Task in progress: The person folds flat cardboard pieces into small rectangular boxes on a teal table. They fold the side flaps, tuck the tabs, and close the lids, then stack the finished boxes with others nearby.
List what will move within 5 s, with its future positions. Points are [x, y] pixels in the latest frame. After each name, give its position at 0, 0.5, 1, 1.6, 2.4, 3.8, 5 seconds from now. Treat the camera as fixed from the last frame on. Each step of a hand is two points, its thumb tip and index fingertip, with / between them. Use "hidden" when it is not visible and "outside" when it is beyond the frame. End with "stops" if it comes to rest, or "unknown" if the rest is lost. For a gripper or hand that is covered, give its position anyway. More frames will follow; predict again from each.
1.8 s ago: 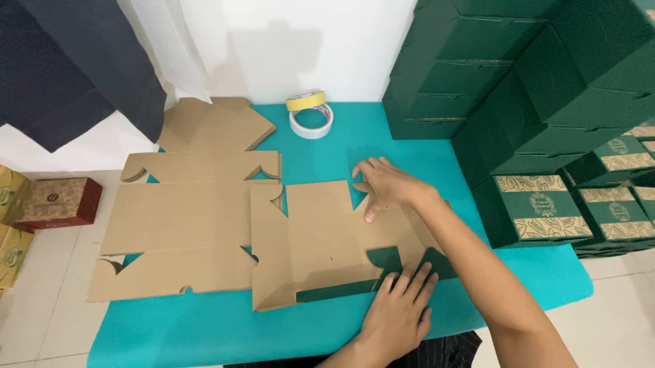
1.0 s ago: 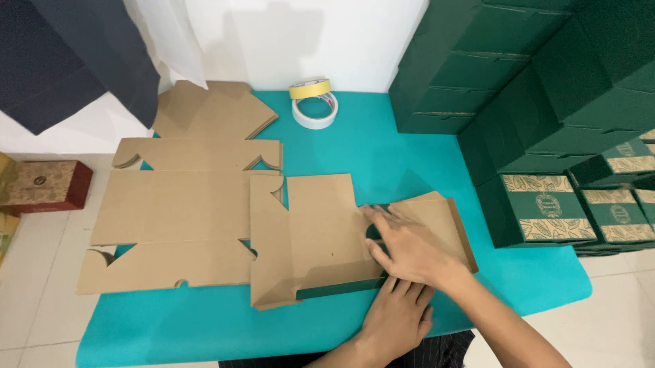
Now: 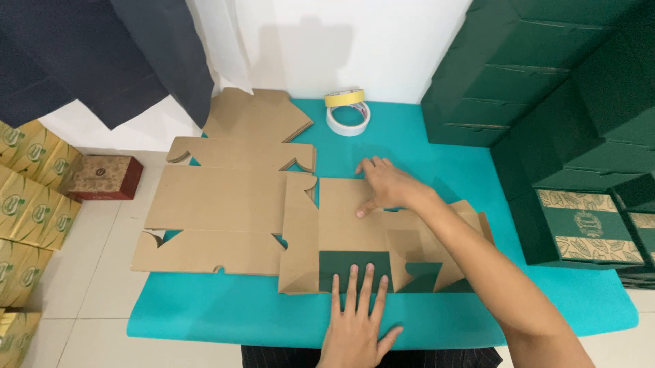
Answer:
green and kraft cardboard box: [368, 235] [369, 244] [370, 250] [371, 254] [387, 260] [395, 259] [405, 259]
left hand: [406, 330]/[387, 276] [405, 328]/[385, 278] [403, 327]/[384, 282] [360, 358]/[374, 343] [326, 328]/[321, 320] [354, 311]/[360, 298] [349, 310]/[354, 315]
right hand: [359, 218]/[359, 176] [332, 243]/[331, 211] [323, 269]/[338, 218] [367, 273]/[362, 247] [386, 300]/[387, 301] [394, 304]/[386, 300] [410, 308]/[407, 302]

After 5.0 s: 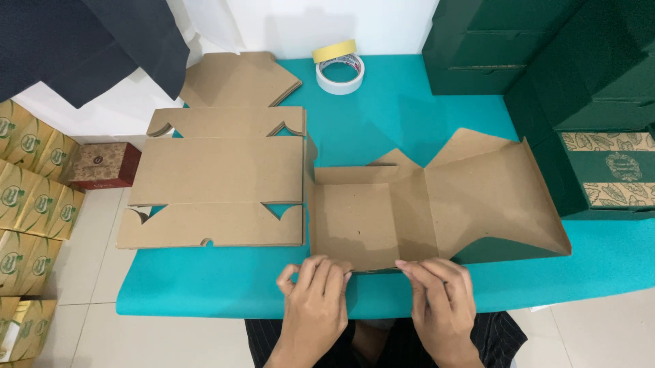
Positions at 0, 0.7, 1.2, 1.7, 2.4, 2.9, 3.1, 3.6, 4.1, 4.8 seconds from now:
green and kraft cardboard box: [401, 215] [398, 210] [398, 210] [397, 210] [395, 207] [384, 209] [390, 205] [419, 193] [411, 228] [424, 220]
left hand: [339, 274]/[347, 279] [339, 272]/[351, 273] [349, 283]/[362, 270] [354, 278]/[354, 274] [348, 270]/[351, 275] [355, 277]/[356, 268] [339, 288]/[344, 275] [282, 283]/[287, 272] [380, 316]/[393, 309] [385, 271]/[378, 256]
right hand: [409, 268]/[404, 262] [408, 265]/[397, 258] [413, 267]/[397, 261] [406, 265]/[391, 264] [398, 269]/[383, 263] [377, 288]/[372, 256] [374, 283]/[378, 270] [465, 233]/[445, 230] [465, 228]/[439, 246] [442, 309]/[436, 302]

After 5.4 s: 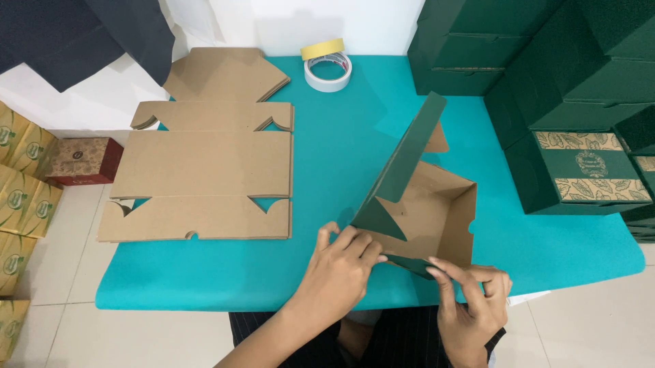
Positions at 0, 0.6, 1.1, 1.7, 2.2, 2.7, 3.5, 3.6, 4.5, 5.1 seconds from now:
green and kraft cardboard box: [418, 213] [411, 207] [411, 208] [395, 211] [396, 207] [399, 213] [375, 210] [375, 210] [373, 219] [368, 222]
left hand: [383, 255]/[372, 253] [390, 269]/[383, 244] [366, 270]/[365, 263] [349, 256]/[354, 253] [355, 257]/[368, 248] [363, 283]/[369, 256] [301, 227]/[271, 177] [304, 204]/[274, 153] [304, 247]/[313, 212] [301, 260]/[314, 223]
right hand: [433, 266]/[436, 259] [417, 265]/[405, 253] [420, 271]/[407, 253] [412, 272]/[412, 280] [406, 273]/[393, 266] [433, 268]/[424, 241] [470, 223]/[471, 189] [469, 189]/[485, 146] [442, 244]/[428, 218] [435, 288]/[426, 232]

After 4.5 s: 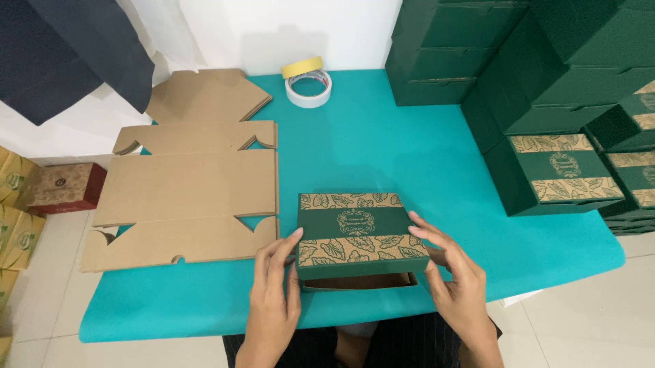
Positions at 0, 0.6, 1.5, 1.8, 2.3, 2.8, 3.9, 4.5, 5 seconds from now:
green and kraft cardboard box: [358, 235] [358, 238] [360, 243] [362, 243] [360, 243] [357, 242] [363, 247] [546, 199] [563, 156]
left hand: [292, 267]/[299, 231] [289, 281]/[300, 243] [306, 291]/[316, 259] [313, 292]/[316, 257] [310, 289]/[317, 258] [343, 228]/[328, 186] [338, 286]/[302, 236] [528, 249]/[517, 179] [575, 196]/[557, 145]
right hand: [427, 256]/[413, 231] [423, 301]/[412, 244] [418, 286]/[403, 259] [423, 284]/[405, 258] [413, 272]/[399, 260] [365, 230]/[369, 187] [418, 274]/[422, 243] outside outside

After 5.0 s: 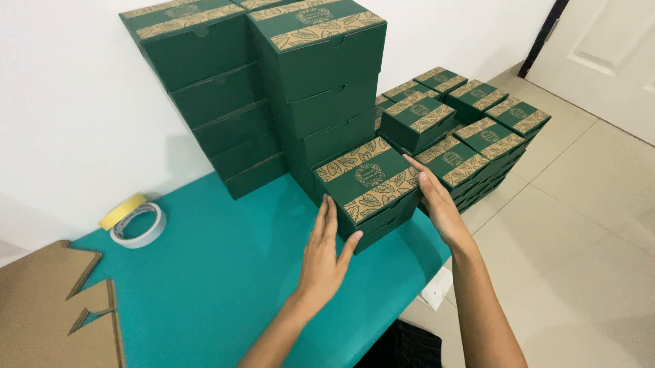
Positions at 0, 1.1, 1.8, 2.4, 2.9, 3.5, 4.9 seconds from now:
flat green and kraft box blank: [41, 337] [41, 337] [41, 337] outside outside outside [240, 314]
left hand: [358, 233]/[332, 198] [346, 252]/[320, 210] outside outside outside outside outside/[195, 359]
right hand: [422, 175]/[406, 158] [461, 173]/[457, 162] [214, 354]/[213, 338] outside outside outside outside/[250, 332]

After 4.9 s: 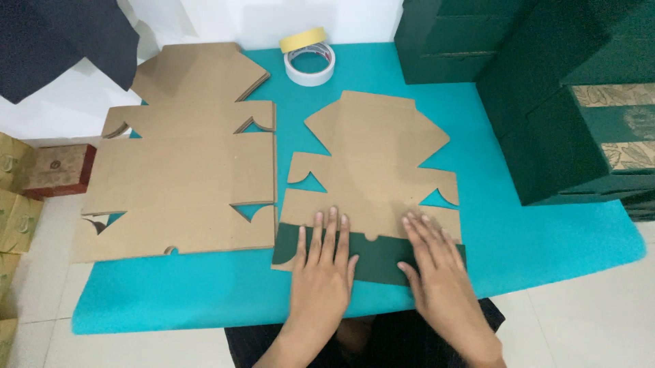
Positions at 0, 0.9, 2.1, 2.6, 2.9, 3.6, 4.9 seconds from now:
flat green and kraft box blank: [370, 199] [376, 209] [356, 185] [345, 183] [352, 186] [391, 207] [407, 208]
flat kraft box blank: [184, 169] [184, 169] [184, 169] [184, 169] [184, 169] [215, 172] [183, 168]
left hand: [358, 257]/[345, 215] [359, 270]/[352, 254] [386, 236]/[362, 184] [386, 243]/[358, 197] [385, 255]/[369, 205] [308, 228]/[291, 183] [417, 174]/[403, 138]
right hand: [400, 263]/[403, 221] [385, 283]/[401, 253] [378, 143]/[376, 117] [349, 145]/[345, 125] [361, 149]/[363, 129] [415, 176]/[424, 157] [450, 203]/[480, 201]

